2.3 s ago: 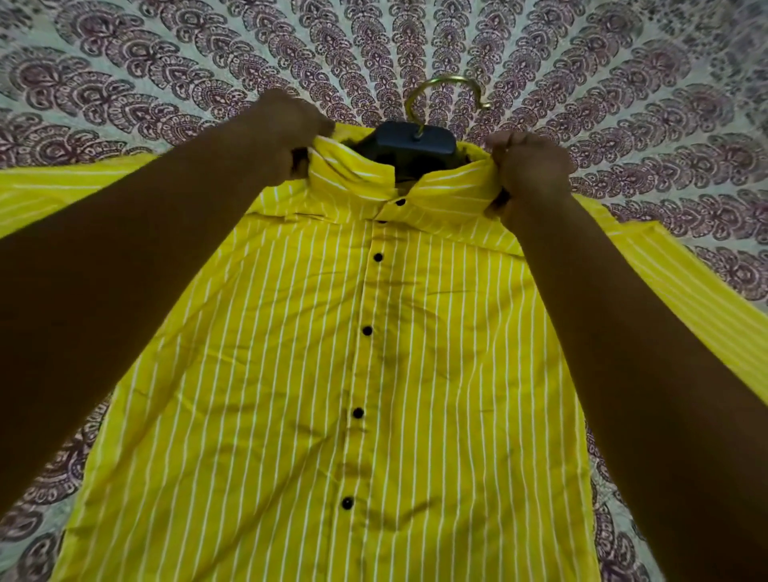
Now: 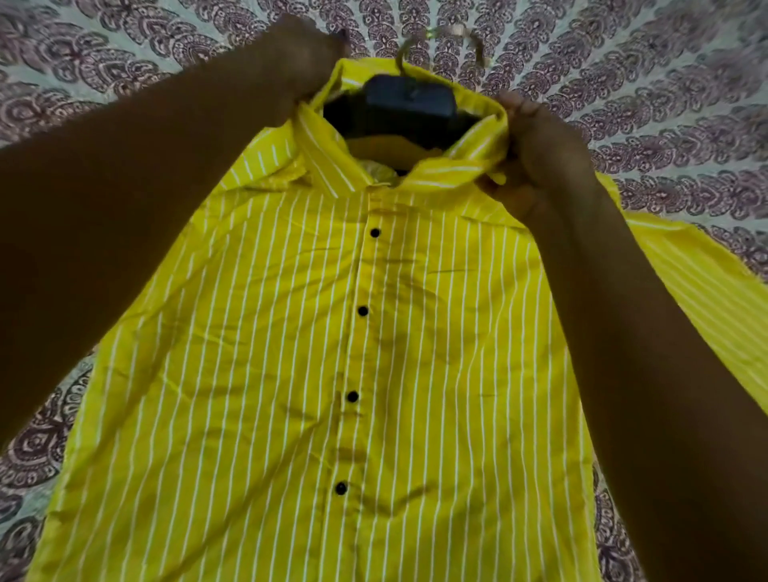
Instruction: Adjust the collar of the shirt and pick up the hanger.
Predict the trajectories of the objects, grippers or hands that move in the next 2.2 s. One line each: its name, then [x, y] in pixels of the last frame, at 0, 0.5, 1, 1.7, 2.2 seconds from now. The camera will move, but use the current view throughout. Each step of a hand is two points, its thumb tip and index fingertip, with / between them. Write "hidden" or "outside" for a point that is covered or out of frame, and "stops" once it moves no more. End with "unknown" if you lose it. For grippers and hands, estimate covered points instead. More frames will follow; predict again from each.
yellow striped shirt: hidden [361, 318] [365, 280] [362, 284] [363, 292]
black hanger with gold hook: hidden [405, 13] [415, 53] [404, 31] [384, 32]

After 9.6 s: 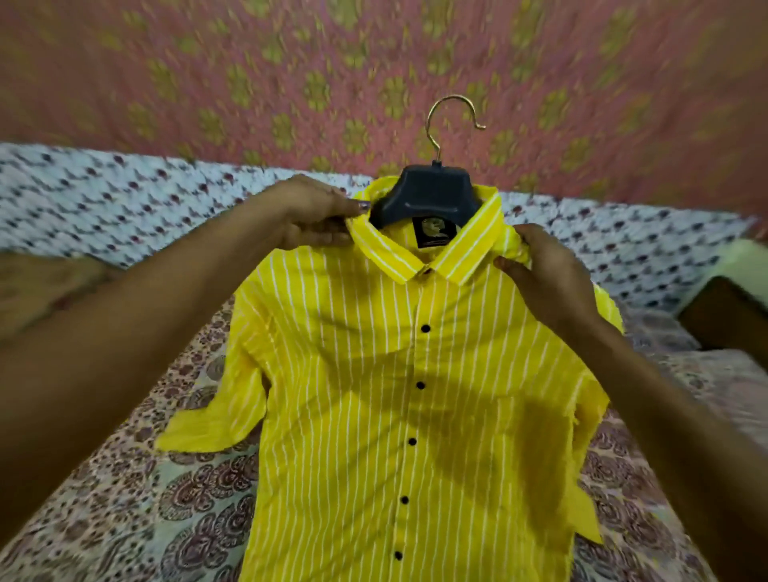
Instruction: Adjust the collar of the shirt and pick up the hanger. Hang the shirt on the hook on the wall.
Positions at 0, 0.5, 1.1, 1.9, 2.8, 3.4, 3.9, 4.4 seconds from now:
yellow striped shirt: [414, 426] [392, 413] [472, 381] [502, 421] [369, 457] [380, 465] [454, 444] [496, 496]
black hanger with gold hook: [432, 192] [454, 19] outside outside outside outside outside outside
left hand: [366, 201]/[354, 201] [305, 118]/[313, 61] outside outside [349, 36]/outside [454, 26]/outside outside outside/[447, 4]
right hand: [494, 255]/[508, 228] [548, 162]/[571, 123] [672, 49]/outside [728, 59]/outside outside outside outside outside

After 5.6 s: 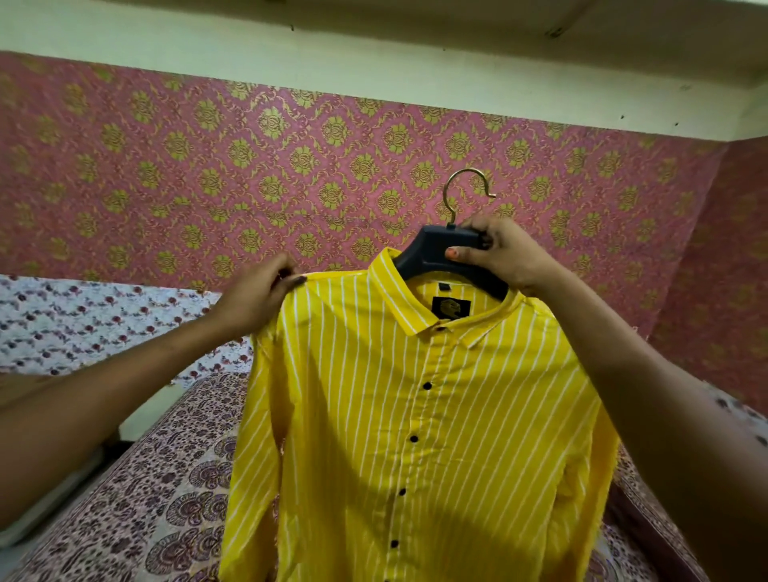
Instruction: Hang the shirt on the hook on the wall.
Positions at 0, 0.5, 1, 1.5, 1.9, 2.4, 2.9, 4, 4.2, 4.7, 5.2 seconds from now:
yellow striped shirt: [414, 444] [421, 445] [372, 444] [339, 424] [343, 428] [361, 437] [418, 434] [551, 478] [657, 575] hidden hidden
black hanger with gold hook: [444, 248] [450, 249] [407, 230] [375, 207] [359, 208] [390, 218] [427, 231] [629, 257] outside hidden hidden
left hand: [300, 277]/[297, 277] [321, 265]/[318, 245] [398, 234]/[401, 218] [367, 210]/[362, 191] [348, 212]/[345, 195] [379, 222]/[375, 203] [374, 234]/[369, 198] [511, 294]/[511, 268] [575, 349]/[582, 318] outside unknown
right hand: [446, 252]/[446, 241] [450, 251]/[450, 240] [513, 275]/[507, 273] [535, 337]/[528, 320] [529, 322]/[530, 316] [472, 298]/[479, 253] [479, 281]/[487, 278] [744, 371]/outside outside unknown

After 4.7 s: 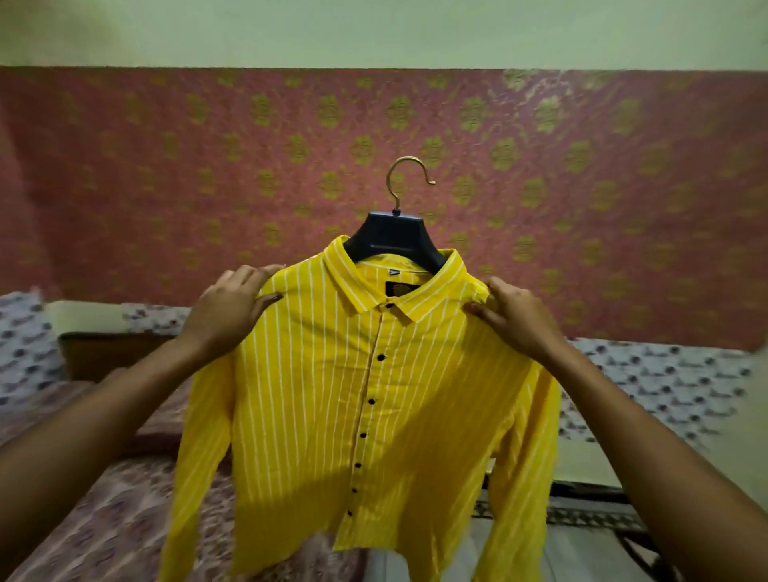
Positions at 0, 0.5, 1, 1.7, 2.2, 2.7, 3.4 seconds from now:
yellow striped shirt: [370, 414] [647, 411] [703, 360] [696, 249] [716, 188] [709, 173] [713, 180]
black hanger with gold hook: [394, 234] [685, 229] [756, 222] [746, 151] [765, 83] [757, 73] [756, 82]
left hand: [281, 294]/[282, 265] [559, 277]/[553, 254] [636, 258]/[631, 240] [664, 179]/[657, 168] [697, 107]/[692, 94] [697, 88]/[688, 74] [701, 104]/[691, 85]
right hand: [467, 303]/[483, 296] outside outside outside outside outside outside

